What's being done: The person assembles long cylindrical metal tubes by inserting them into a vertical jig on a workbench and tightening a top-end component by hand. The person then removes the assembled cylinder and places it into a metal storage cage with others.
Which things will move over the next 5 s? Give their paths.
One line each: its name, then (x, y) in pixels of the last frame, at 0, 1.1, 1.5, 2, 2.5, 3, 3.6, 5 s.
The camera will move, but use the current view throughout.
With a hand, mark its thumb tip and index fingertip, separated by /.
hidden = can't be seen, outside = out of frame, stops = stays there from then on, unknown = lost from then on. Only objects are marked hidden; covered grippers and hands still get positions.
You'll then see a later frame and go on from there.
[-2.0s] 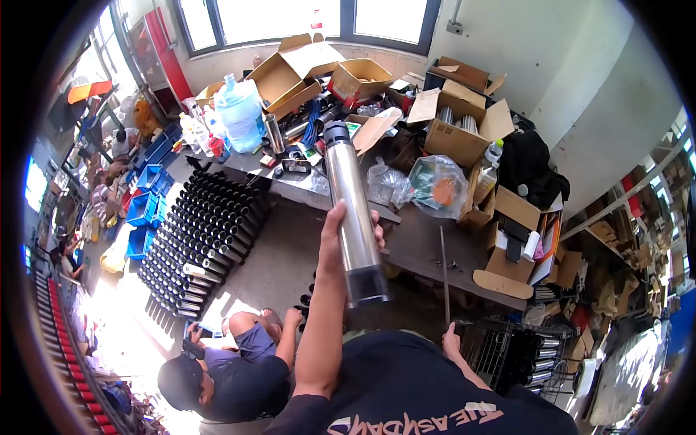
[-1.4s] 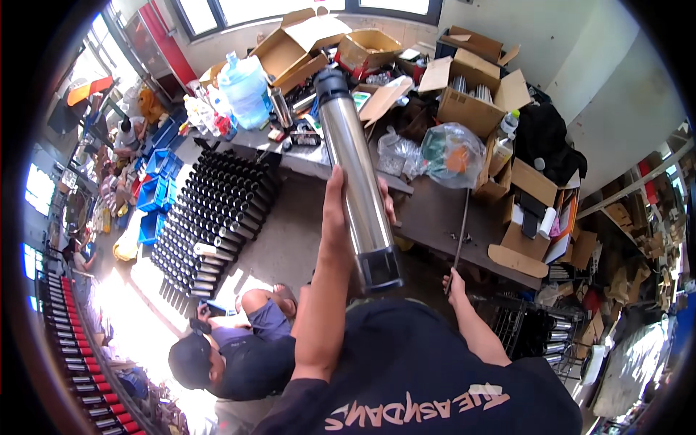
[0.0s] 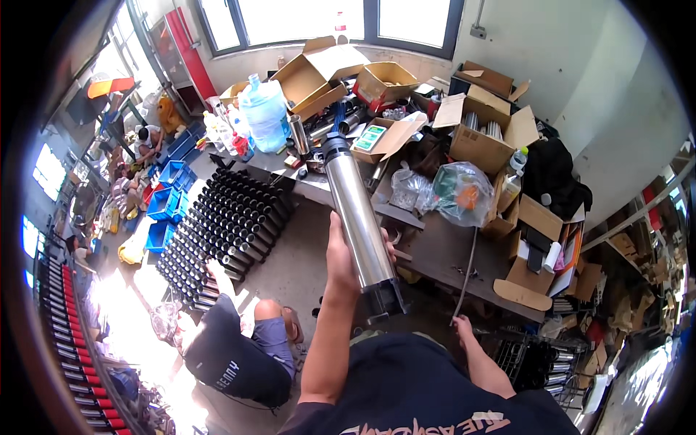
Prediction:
steel cylinder with black end caps: (360, 225) (372, 220) (386, 196) (381, 203) (379, 198) (368, 201) (431, 190) (399, 214)
long metal rod: (468, 275) (453, 264) (461, 217) (421, 188) (416, 184) (395, 181) (464, 282) (461, 268)
left hand: (331, 213)/(376, 214) (369, 202)/(383, 209) (375, 182)/(390, 188) (364, 194)/(379, 192) (362, 187)/(377, 187) (360, 195)/(368, 187) (429, 202)/(450, 193) (378, 212)/(415, 205)
right hand: (453, 315)/(454, 316) (479, 311)/(485, 323) (514, 246)/(523, 254) (494, 167)/(499, 179) (483, 152)/(487, 162) (463, 146)/(465, 153) (492, 316)/(492, 334) (458, 306)/(456, 311)

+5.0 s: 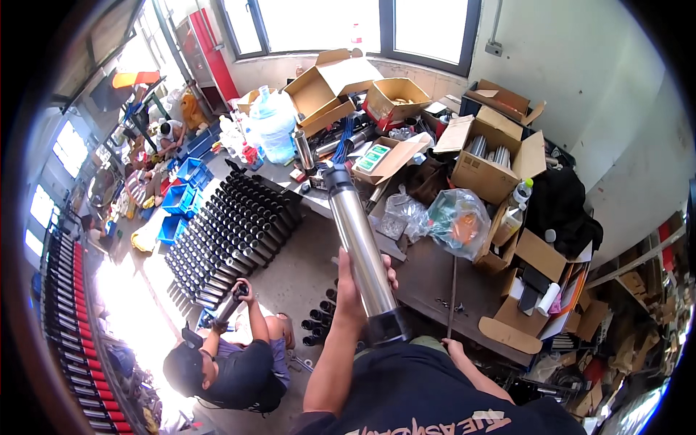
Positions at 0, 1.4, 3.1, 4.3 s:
steel cylinder with black end caps: (361, 252) (331, 226) hidden hidden
left hand: (339, 249)/(379, 244) (324, 237)/(355, 232) (326, 355)/(322, 352) (291, 364)/(289, 337)
right hand: (443, 337)/(440, 342) (466, 319)/(471, 321) (492, 385)/(492, 386) (452, 350)/(451, 358)

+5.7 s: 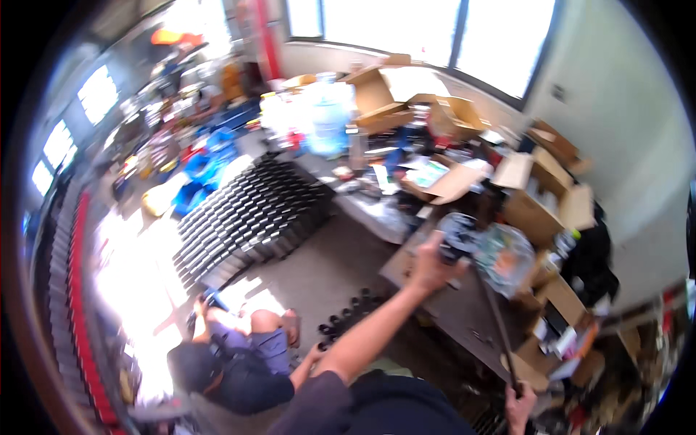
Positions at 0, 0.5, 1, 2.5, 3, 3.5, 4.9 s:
long metal rod: (497, 324) (402, 234) (483, 233) hidden (459, 263) hidden (506, 264)
steel cylinder with black end caps: (446, 252) (433, 276) (433, 253) (423, 277) (454, 259) (439, 263) (448, 274)
left hand: (461, 262)/(450, 241) (466, 261)/(456, 248) (460, 245)/(444, 230) (462, 277)/(451, 258) (478, 264)/(460, 250) (470, 253)/(451, 241) (478, 275)/(466, 254)
right hand: (509, 383)/(509, 389) (347, 212)/(357, 206) (528, 309)/(528, 301) (369, 189)/(369, 185) (371, 263)/(365, 258) (431, 332)/(417, 317) (495, 195)/(492, 191)

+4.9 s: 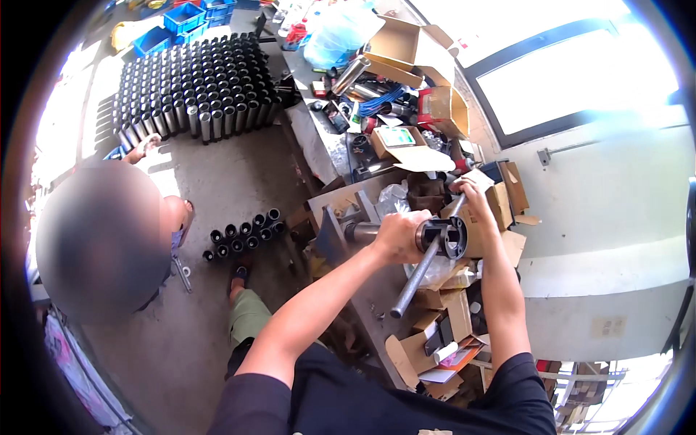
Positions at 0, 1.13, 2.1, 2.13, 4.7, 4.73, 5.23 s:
long metal rod: (430, 254) (380, 177) (394, 188) (401, 194) (372, 305) stops
steel cylinder with black end caps: (400, 234) (392, 207) (377, 193) (385, 197) (418, 260) (419, 259) (429, 261)
left hand: (431, 249)/(428, 224) (313, 151)/(297, 131) (386, 109)/(368, 99) (394, 108)/(376, 99) (414, 230)/(422, 279) (414, 228)/(426, 278) (406, 233)/(420, 257)
right hand: (459, 190)/(458, 186) (277, 158)/(268, 154) (442, 260)/(447, 266) (439, 270)/(443, 278) (319, 363)/(311, 364) (315, 367)/(308, 369) (320, 355)/(315, 355)

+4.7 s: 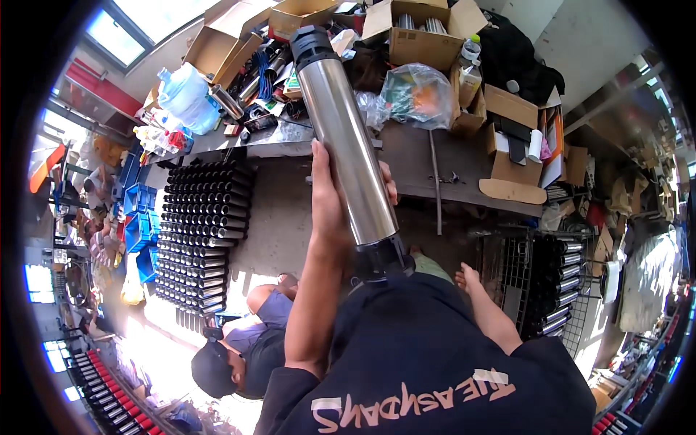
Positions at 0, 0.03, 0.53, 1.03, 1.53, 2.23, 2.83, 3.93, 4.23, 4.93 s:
long metal rod: (436, 183) (436, 183) (436, 183) (436, 183) (436, 183) (436, 183) (436, 183) (436, 183) (436, 183) (444, 211)
steel cylinder with black end caps: (348, 152) (346, 151) (365, 137) (354, 162) (328, 161) (310, 161) (299, 160) (555, 332) (562, 314) hidden
left hand: (310, 147)/(376, 154) (308, 146)/(376, 150) (308, 156)/(364, 138) (323, 152)/(375, 151) (300, 166)/(348, 141) (281, 169)/(332, 160) (272, 177)/(321, 170) (441, 251)/(432, 261) (375, 277)/(368, 277) (340, 285)/(326, 288)
right hand: (460, 259)/(458, 265) (462, 265)/(459, 272) (454, 253)/(452, 258) (458, 261)/(458, 267) (451, 254)/(451, 259) (455, 263)/(457, 266) (450, 278)/(454, 280) (539, 330)/(532, 335) (538, 318)/(538, 323) (477, 220)/(484, 218)

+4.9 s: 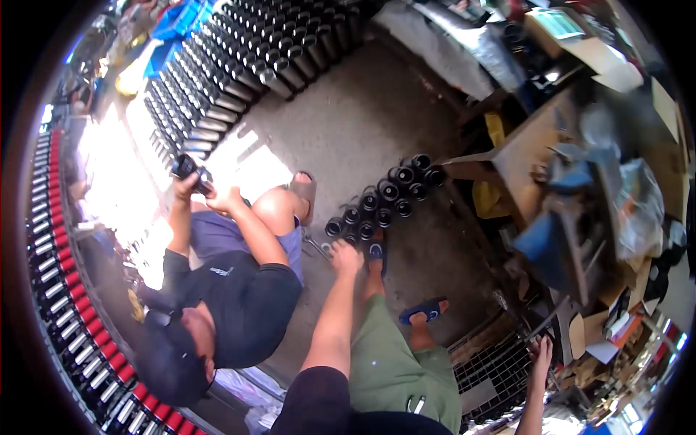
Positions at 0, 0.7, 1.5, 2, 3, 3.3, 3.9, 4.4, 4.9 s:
long metal rod: (547, 323) (521, 420) outside (496, 434) (580, 361) (606, 356) (647, 330) hidden (690, 254)
steel cylinder with black end caps: (349, 239) (353, 287) (468, 348) hidden (679, 270) (668, 235) (679, 260) (670, 233) (677, 253)
left hand: (360, 254)/(340, 242) (345, 288)/(338, 293) (466, 356)/(453, 346) unknown
right hand: (544, 339)/(544, 335) outside outside outside (512, 397)/(498, 404) (534, 402)/(524, 408) (602, 383)/(596, 389) outside (683, 231)/(685, 215)

